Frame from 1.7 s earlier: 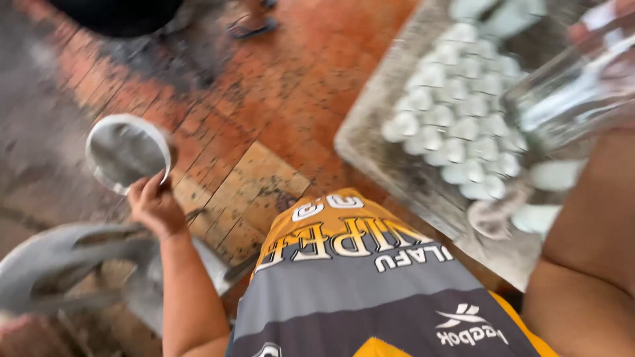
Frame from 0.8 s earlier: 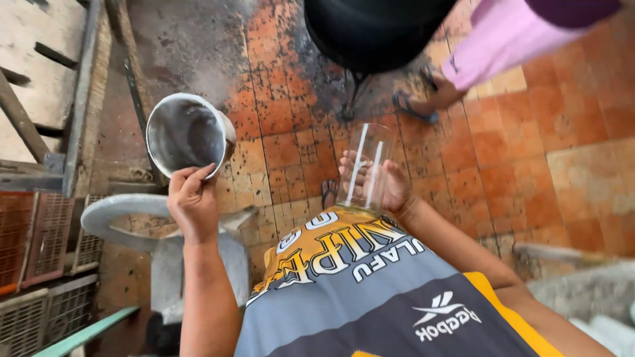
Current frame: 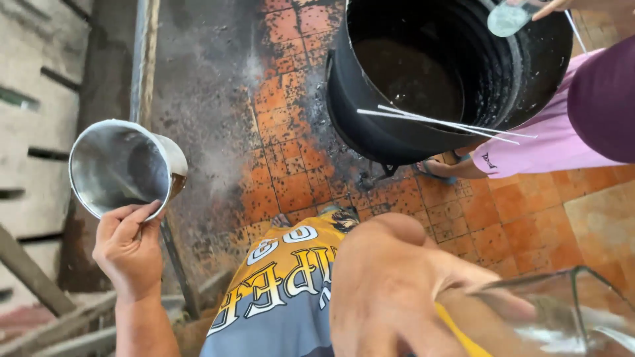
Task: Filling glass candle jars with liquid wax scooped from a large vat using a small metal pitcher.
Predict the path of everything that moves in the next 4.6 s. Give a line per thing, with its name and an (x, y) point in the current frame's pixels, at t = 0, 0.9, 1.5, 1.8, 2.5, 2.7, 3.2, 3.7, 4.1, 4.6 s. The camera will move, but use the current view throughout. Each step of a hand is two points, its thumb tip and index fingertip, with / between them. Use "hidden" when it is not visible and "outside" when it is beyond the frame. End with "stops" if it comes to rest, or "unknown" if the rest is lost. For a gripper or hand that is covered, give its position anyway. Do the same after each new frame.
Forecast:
small metal pitcher: (126, 171) outside (184, 150) (155, 163) (152, 180) (166, 188) (163, 237) (55, 276) outside outside
tall glass candle jar: (551, 315) (431, 129) outside outside outside outside outside outside outside (4, 271)
left hand: (159, 208)/(153, 202) outside (171, 142)/(176, 146) (147, 172)/(153, 173) (140, 196)/(149, 190) (153, 196)/(162, 192) (136, 234)/(145, 230) (10, 263)/(8, 262) outside outside
right hand: (455, 279)/(517, 328) (464, 150)/(492, 102) outside/(255, 332) outside outside outside outside outside outside outside/(28, 265)

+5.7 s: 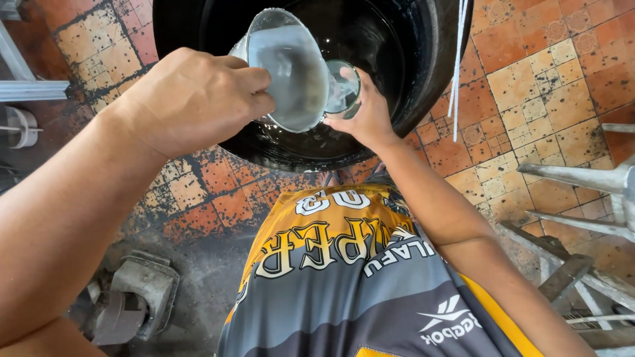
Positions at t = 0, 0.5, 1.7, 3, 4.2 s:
small metal pitcher: (282, 71) (293, 61) (275, 79) (319, 104) (305, 28)
tall glass candle jar: (339, 89) (341, 88) (408, 79) (473, 79) (406, 78)
left hand: (234, 97)/(239, 112) (255, 92)/(265, 109) (260, 91)/(264, 97) (325, 117)/(326, 117) (280, 60)/(280, 68)
right hand: (325, 123)/(346, 71) (326, 122)/(350, 70) (373, 109)/(429, 48) (430, 124)/(498, 40) (368, 107)/(417, 54)

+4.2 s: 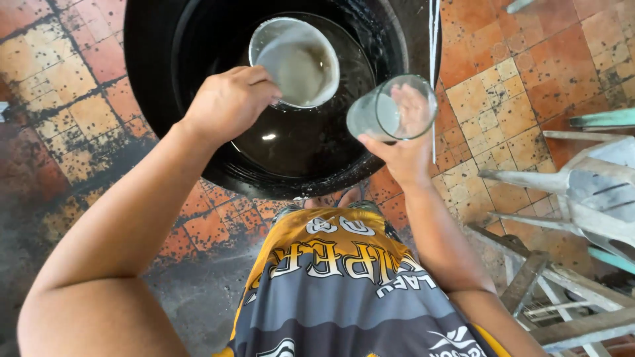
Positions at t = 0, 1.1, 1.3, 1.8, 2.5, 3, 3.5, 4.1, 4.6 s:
small metal pitcher: (294, 62) (281, 93) (291, 93) (318, 93) (343, 73) (363, 77) (265, 68) (265, 111) (280, 116)
tall glass candle jar: (393, 110) (348, 105) (347, 105) (349, 107) (350, 109) (356, 112) (370, 104) (478, 94) (489, 83)
left hand: (270, 92)/(270, 100) (236, 116)/(250, 128) (244, 113)/(253, 128) (277, 111)/(271, 130) (321, 123)/(311, 133) (333, 121)/(326, 128) (229, 77)/(236, 74) (273, 124)/(275, 123) (292, 129)/(294, 130)
right hand: (358, 136)/(403, 89) (326, 133)/(357, 92) (326, 134)/(356, 92) (327, 135)/(359, 92) (326, 134)/(362, 91) (333, 131)/(365, 91) (342, 130)/(380, 86) (433, 128)/(490, 62) (453, 127)/(528, 46)

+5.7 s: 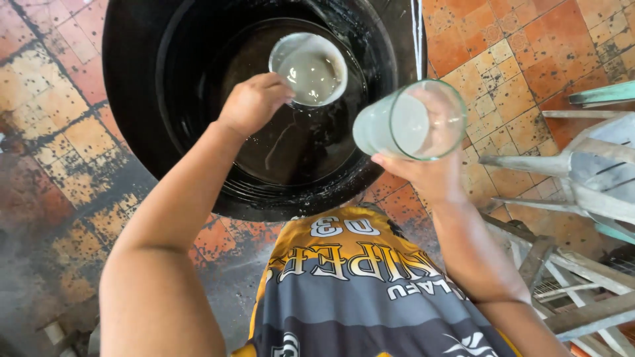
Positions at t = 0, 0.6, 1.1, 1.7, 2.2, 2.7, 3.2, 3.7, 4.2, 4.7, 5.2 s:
small metal pitcher: (308, 69) (232, 101) (214, 132) (241, 144) (256, 144) (266, 147) (272, 154) (272, 155) (268, 159) (243, 142) (217, 73)
tall glass candle jar: (410, 122) (357, 117) (343, 118) (321, 116) (313, 112) (313, 113) (310, 116) (306, 118) (303, 118) (332, 110) (529, 99)
left hand: (291, 98)/(290, 99) (207, 145)/(211, 147) (181, 171)/(191, 175) (160, 167)/(178, 196) (165, 164)/(176, 203) (173, 166)/(184, 192) (164, 172)/(178, 201) (173, 181)/(170, 209) (172, 182)/(169, 210) (151, 161)/(177, 178) (192, 108)/(196, 103)
right hand: (376, 150)/(421, 92) (336, 156)/(361, 98) (323, 160)/(347, 97) (304, 158)/(324, 96) (293, 157)/(315, 93) (295, 157)/(318, 94) (292, 159)/(318, 96) (288, 160)/(313, 97) (285, 160)/(308, 98) (306, 156)/(342, 85) (466, 134)/(549, 73)

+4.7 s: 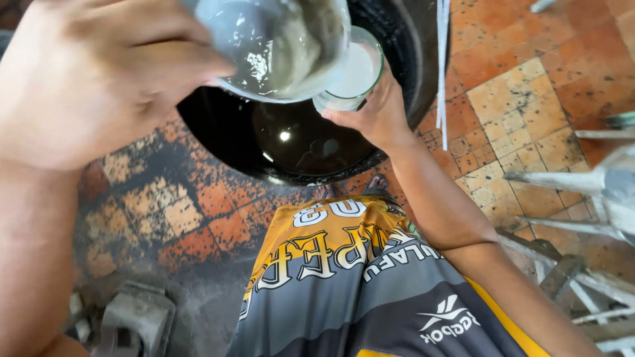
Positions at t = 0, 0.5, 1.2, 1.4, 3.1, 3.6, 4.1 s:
small metal pitcher: (273, 48) (255, 31) (293, 71) (290, 114) hidden outside outside
tall glass candle jar: (353, 70) (537, 49) outside outside outside outside outside
left hand: (199, 50)/(217, 70) (231, 60)/(234, 56) (280, 81)/(283, 76) (297, 97)/(298, 106) unknown
right hand: (326, 113)/(364, 48) (476, 85)/(557, 25) outside outside outside outside outside

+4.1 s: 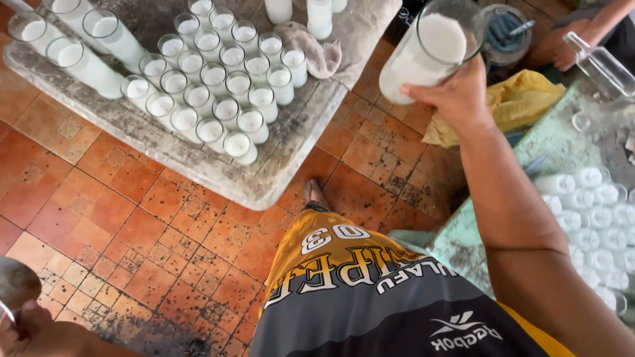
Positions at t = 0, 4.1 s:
tall glass candle jar: (432, 50) outside
right hand: (405, 87)/(447, 32) outside

